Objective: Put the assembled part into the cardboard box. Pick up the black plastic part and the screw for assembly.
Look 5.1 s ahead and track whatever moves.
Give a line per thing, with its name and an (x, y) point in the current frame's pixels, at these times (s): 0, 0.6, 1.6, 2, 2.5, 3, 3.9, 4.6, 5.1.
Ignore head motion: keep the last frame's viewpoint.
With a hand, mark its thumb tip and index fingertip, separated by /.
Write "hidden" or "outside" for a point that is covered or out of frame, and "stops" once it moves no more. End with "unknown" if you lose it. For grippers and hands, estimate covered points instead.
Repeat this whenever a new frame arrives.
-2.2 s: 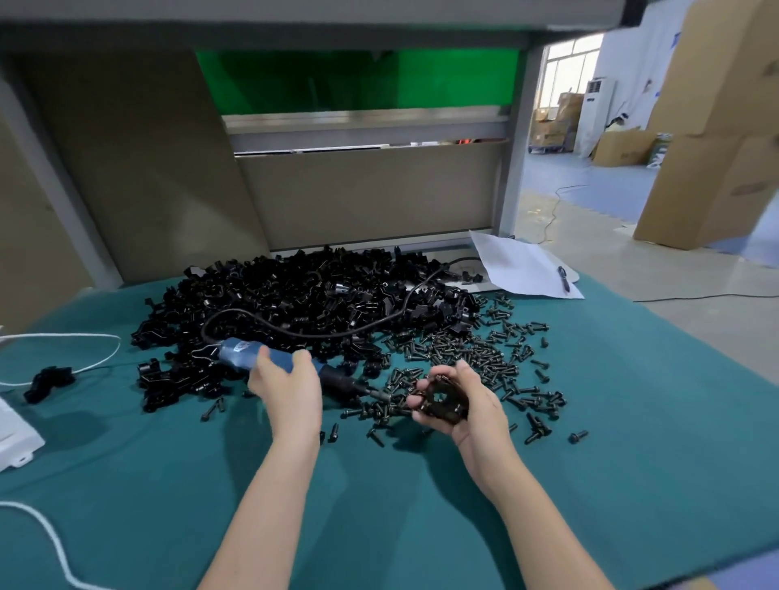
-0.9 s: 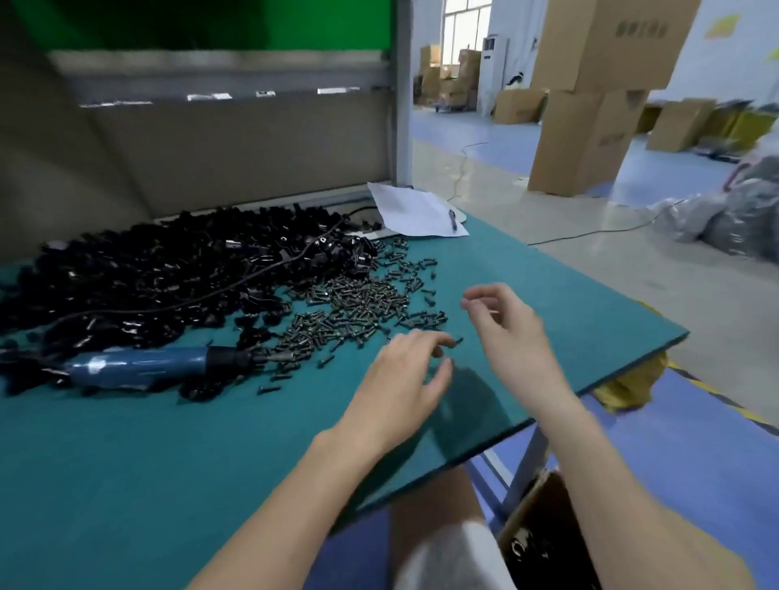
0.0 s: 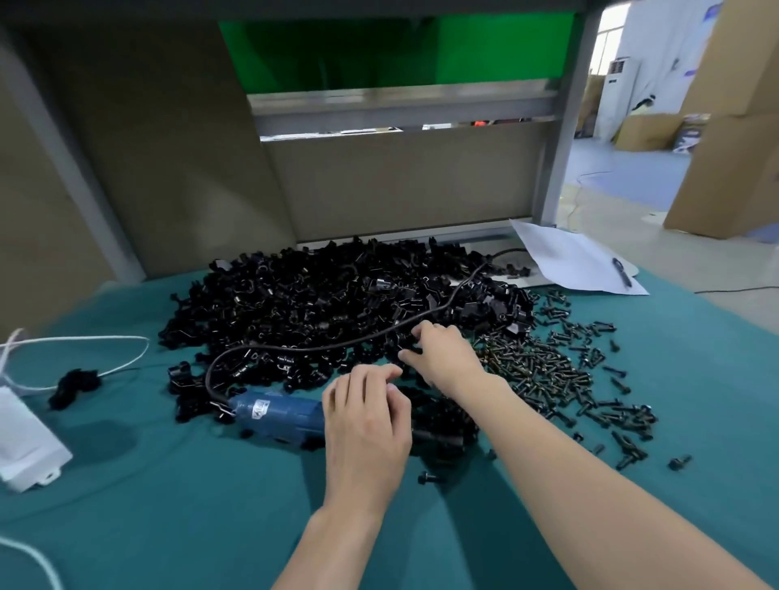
black plastic clamp half: hidden (520, 384) (477, 407) (475, 402) (480, 397) (484, 398) (546, 383) (495, 398) (481, 412)
black plastic clamp half: hidden hidden (437, 381) (452, 397) (464, 393) (473, 394) (534, 375) (483, 395) (470, 410)
left hand: (387, 386)/(396, 377) (385, 388)/(392, 376) (436, 382)/(431, 365) (464, 407)/(456, 380) (472, 406)/(473, 379) (488, 407)/(470, 374) (452, 351)/(444, 347) (455, 366)/(458, 359) (454, 393)/(459, 385)
right hand: (399, 348)/(416, 327) (494, 383)/(514, 375) (480, 402)/(460, 378) (482, 394)/(465, 367) (488, 388)/(469, 365) (492, 382)/(475, 359) (550, 361)/(535, 353) (501, 383)/(481, 360) (480, 401)/(475, 374)

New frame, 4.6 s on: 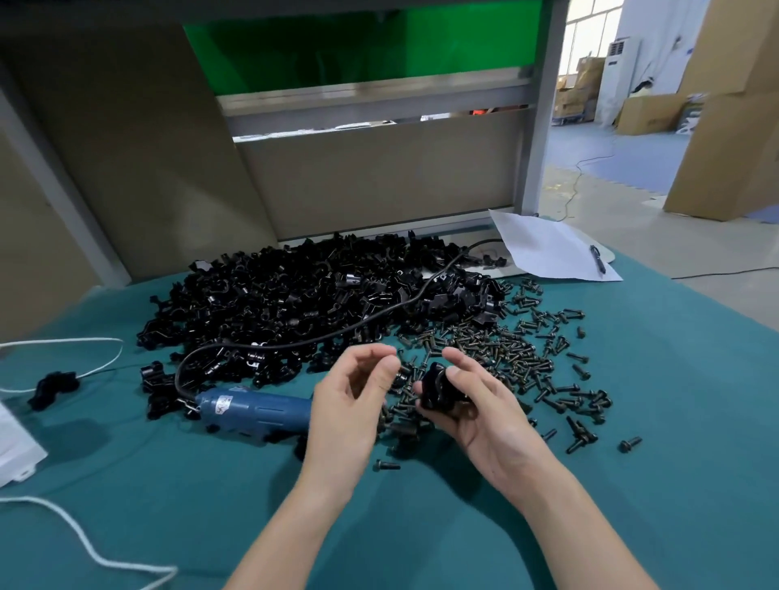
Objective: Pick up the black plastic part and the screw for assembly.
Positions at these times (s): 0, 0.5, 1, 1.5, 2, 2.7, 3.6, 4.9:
black plastic clamp half: (443, 388) (427, 402) (429, 412) (430, 413) (434, 413) (436, 412) (435, 412) (588, 369)
black plastic clamp half: (432, 386) (417, 400) (414, 412) (415, 412) (419, 412) (421, 409) (421, 410) (574, 358)
dark metal screw: (398, 366) (405, 380) (412, 386) (412, 388) (420, 390) (420, 389) (422, 392) hidden
left hand: (395, 358)/(400, 351) (401, 385)/(404, 377) (405, 383)/(404, 407) (399, 378)/(399, 412) (412, 391)/(406, 396) (411, 393)/(406, 388) (407, 389)/(410, 405) (481, 342)/(483, 350)
right hand: (446, 373)/(433, 352) (426, 392)/(423, 365) (419, 405)/(415, 369) (419, 405)/(415, 367) (421, 408)/(416, 368) (424, 408)/(418, 368) (426, 409)/(420, 366) (601, 346)/(592, 338)

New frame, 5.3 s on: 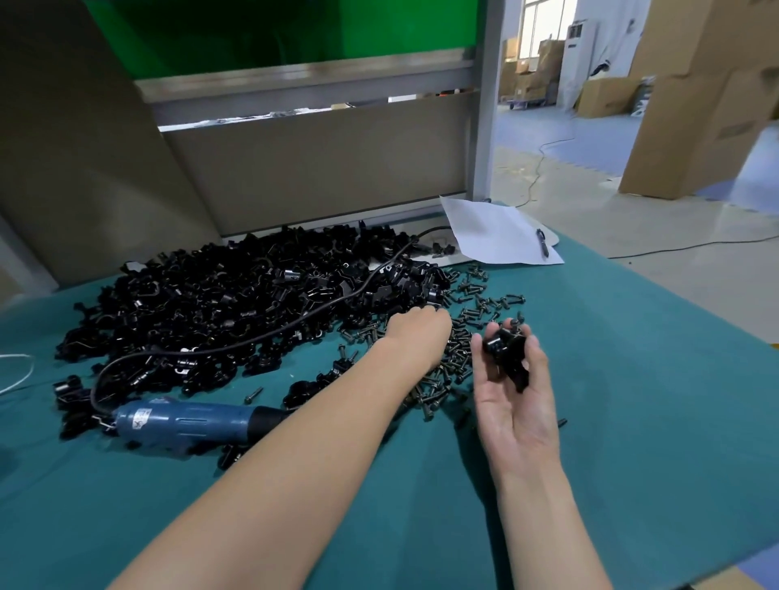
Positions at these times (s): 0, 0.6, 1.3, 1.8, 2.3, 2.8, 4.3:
black plastic clamp half: (511, 359) (499, 356) (391, 385) (386, 386) (388, 383) (391, 384) (385, 388)
black plastic clamp half: (499, 348) (488, 346) (380, 383) (375, 383) (378, 380) (381, 381) (375, 385)
left hand: (426, 335)/(435, 320) (445, 330)/(448, 328) (365, 396)/(371, 383) (362, 390)/(367, 376) (363, 387)/(366, 372) (373, 394)/(376, 389) (368, 396)/(368, 398)
right hand: (522, 334)/(514, 325) (505, 332)/(497, 326) (390, 369)/(380, 351) (384, 369)/(373, 350) (388, 364)/(374, 347) (390, 364)/(377, 348) (383, 368)/(372, 349)

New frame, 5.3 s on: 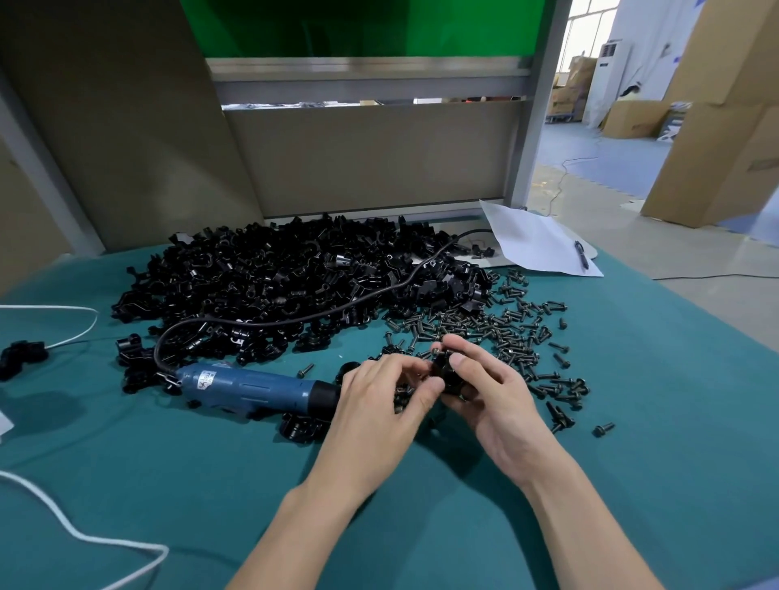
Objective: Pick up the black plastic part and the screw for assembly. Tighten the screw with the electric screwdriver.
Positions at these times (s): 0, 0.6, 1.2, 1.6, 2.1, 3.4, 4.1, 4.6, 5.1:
blue electric screwdriver: (270, 392) (270, 392) (270, 392) (277, 392) (296, 365) (301, 356) (300, 354) (300, 353) (291, 353)
black plastic clamp half: (453, 373) (449, 375) (449, 377) (451, 371) (461, 372) (443, 373) (444, 372) (447, 368) (438, 368)
black plastic clamp half: (443, 369) (439, 371) (439, 373) (442, 368) (451, 371) (433, 373) (434, 372) (432, 363) (422, 363)
left hand: (439, 377)/(431, 371) (436, 380)/(428, 390) (435, 391)/(434, 383) (264, 373)/(246, 407) (293, 340)/(276, 358) (308, 323)/(309, 334) (311, 322)/(308, 332) (315, 321)/(310, 330) (297, 318)/(294, 329)
right hand: (453, 354)/(441, 335) (449, 359)/(436, 340) (441, 364)/(436, 343) (451, 359)/(446, 341) (456, 355)/(452, 341) (436, 362)/(432, 345) (436, 362)/(432, 346) (426, 364)/(427, 341) (411, 368)/(411, 343)

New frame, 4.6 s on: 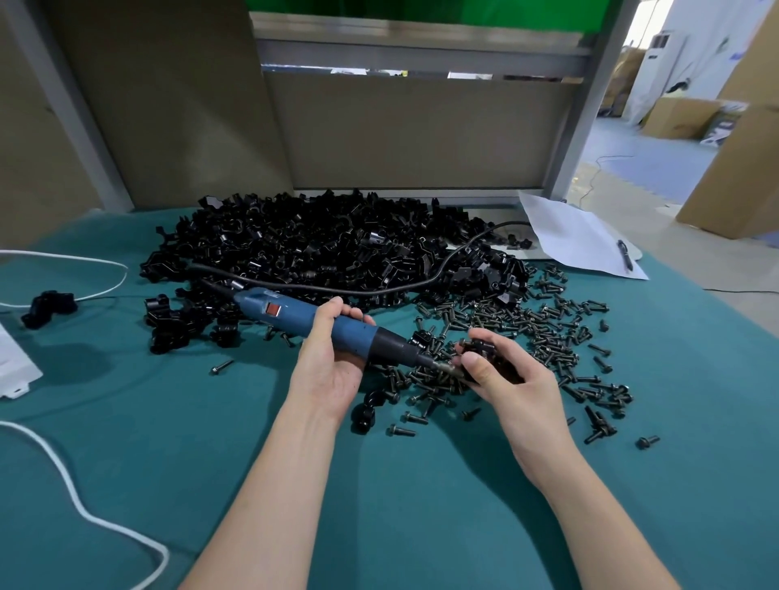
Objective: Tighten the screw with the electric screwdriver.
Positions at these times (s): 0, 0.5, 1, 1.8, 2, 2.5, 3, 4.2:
blue electric screwdriver: (333, 330) (324, 329) (312, 332) (313, 331) (316, 332) (316, 333) (317, 333) (316, 325)
black plastic clamp half: (489, 361) (482, 360) (480, 371) (481, 373) (481, 372) (479, 373) (476, 372) (477, 388)
black plastic clamp half: (473, 354) (464, 353) (463, 363) (463, 365) (464, 363) (462, 363) (459, 363) (468, 382)
left hand: (349, 299)/(343, 307) (331, 293)/(327, 304) (314, 297)/(313, 306) (319, 298)/(319, 307) (320, 298)/(320, 308) (321, 299)/(322, 309) (323, 300)/(324, 310) (319, 325)/(302, 322)
right hand: (469, 355)/(468, 331) (453, 357)/(453, 331) (440, 369)/(445, 345) (446, 371)/(449, 344) (446, 369)/(448, 346) (443, 370)/(446, 347) (442, 369)/(446, 345) (479, 354)/(463, 348)

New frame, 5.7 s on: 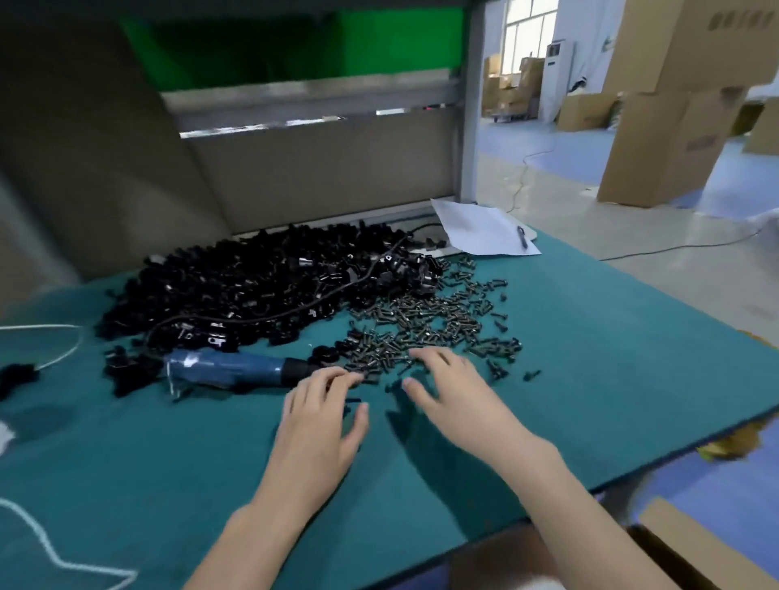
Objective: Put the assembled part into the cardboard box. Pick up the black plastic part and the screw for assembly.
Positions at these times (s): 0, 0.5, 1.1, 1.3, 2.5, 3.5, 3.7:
black plastic clamp half: hidden hidden hidden (319, 297) (310, 320) (332, 342) (336, 343)
black plastic clamp half: hidden hidden hidden hidden (415, 309) (360, 356) (357, 360)
left hand: (363, 407)/(357, 379) (291, 328)/(290, 318) (320, 303)/(318, 276) (315, 310)/(327, 302) (309, 321)/(317, 307) (330, 343)/(331, 311) (337, 344)/(331, 309)
right hand: (403, 376)/(407, 347) (360, 343)/(362, 333) (393, 320)/(376, 316) (394, 320)/(377, 317) (423, 281)/(399, 289) (348, 373)/(331, 329) (342, 360)/(327, 330)

